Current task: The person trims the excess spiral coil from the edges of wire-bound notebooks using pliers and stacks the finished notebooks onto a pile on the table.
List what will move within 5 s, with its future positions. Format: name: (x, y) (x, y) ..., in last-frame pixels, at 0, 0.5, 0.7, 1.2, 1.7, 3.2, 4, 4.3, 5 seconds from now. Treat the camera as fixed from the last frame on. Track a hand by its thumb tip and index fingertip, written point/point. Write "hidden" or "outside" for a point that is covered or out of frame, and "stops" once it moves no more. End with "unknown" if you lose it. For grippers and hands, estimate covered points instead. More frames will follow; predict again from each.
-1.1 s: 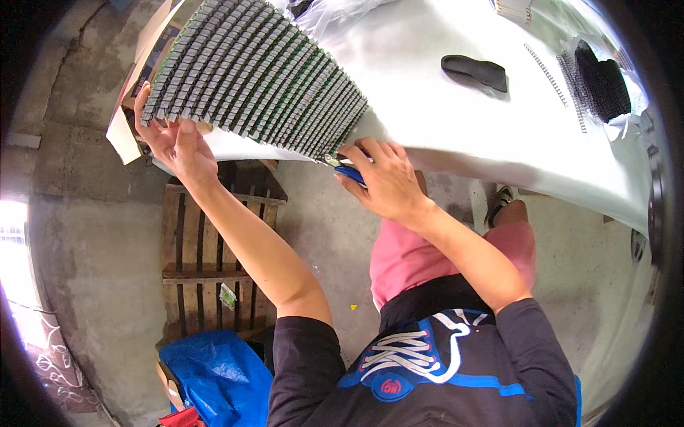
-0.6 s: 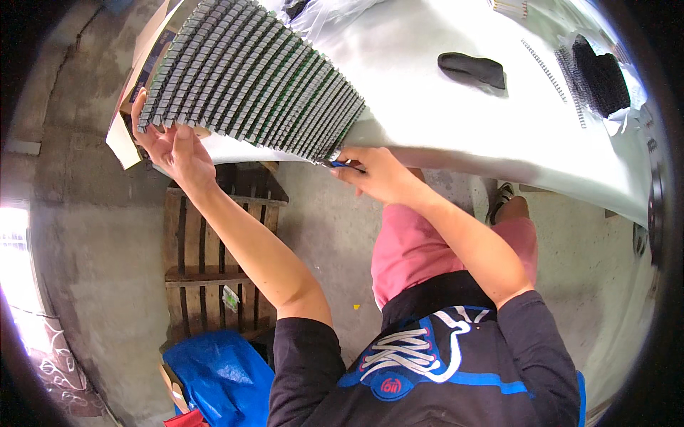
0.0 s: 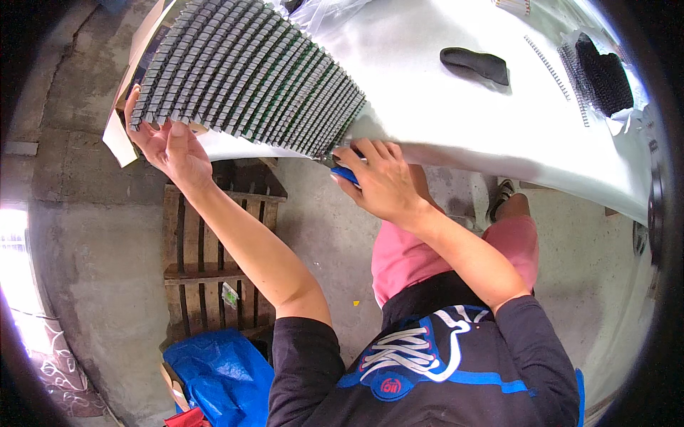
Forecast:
blue-handled pliers: (342, 169) (346, 165) (348, 171) (343, 169) (346, 165) (351, 167) (350, 167) (354, 167) (448, 129)
left hand: (178, 118)/(136, 100) (178, 117)/(134, 99) (178, 117)/(132, 100) (179, 118)/(134, 100) (180, 116)/(133, 100) (178, 114)/(133, 98) (174, 117)/(135, 105) (172, 116)/(133, 102) (166, 153)/(115, 113)
right hand: (342, 176)/(340, 153) (336, 173)/(339, 166) (348, 176)/(346, 153) (346, 178)/(343, 155) (341, 175)/(341, 170) (358, 178)/(353, 157) (358, 175)/(353, 161) (354, 173)/(355, 160) (439, 142)/(447, 116)

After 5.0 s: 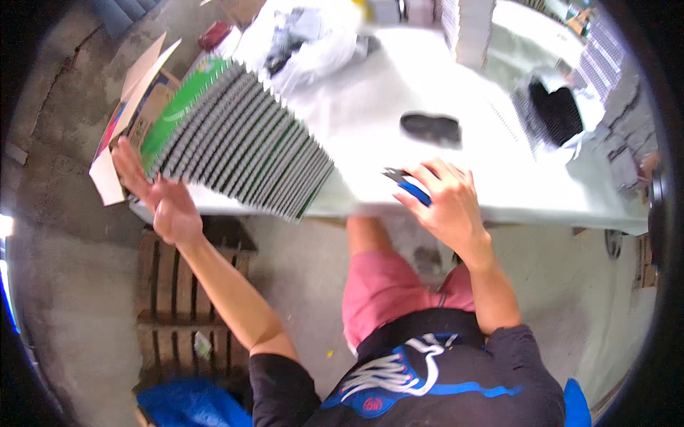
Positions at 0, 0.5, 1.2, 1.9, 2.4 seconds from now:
blue-handled pliers: (409, 185) (482, 165) stops
stack of green spiral notebooks: (237, 139) (258, 141) (252, 141) (282, 125) (275, 132)
left hand: (162, 201)/(114, 153) (238, 159)/(255, 150) (260, 170)/(282, 165) (242, 177)/(254, 169) (272, 181)/(269, 160)
right hand: (401, 197)/(408, 172) (397, 181)/(382, 173) (300, 125)/(279, 142) (330, 125)/(321, 136) (314, 219)/(344, 148)

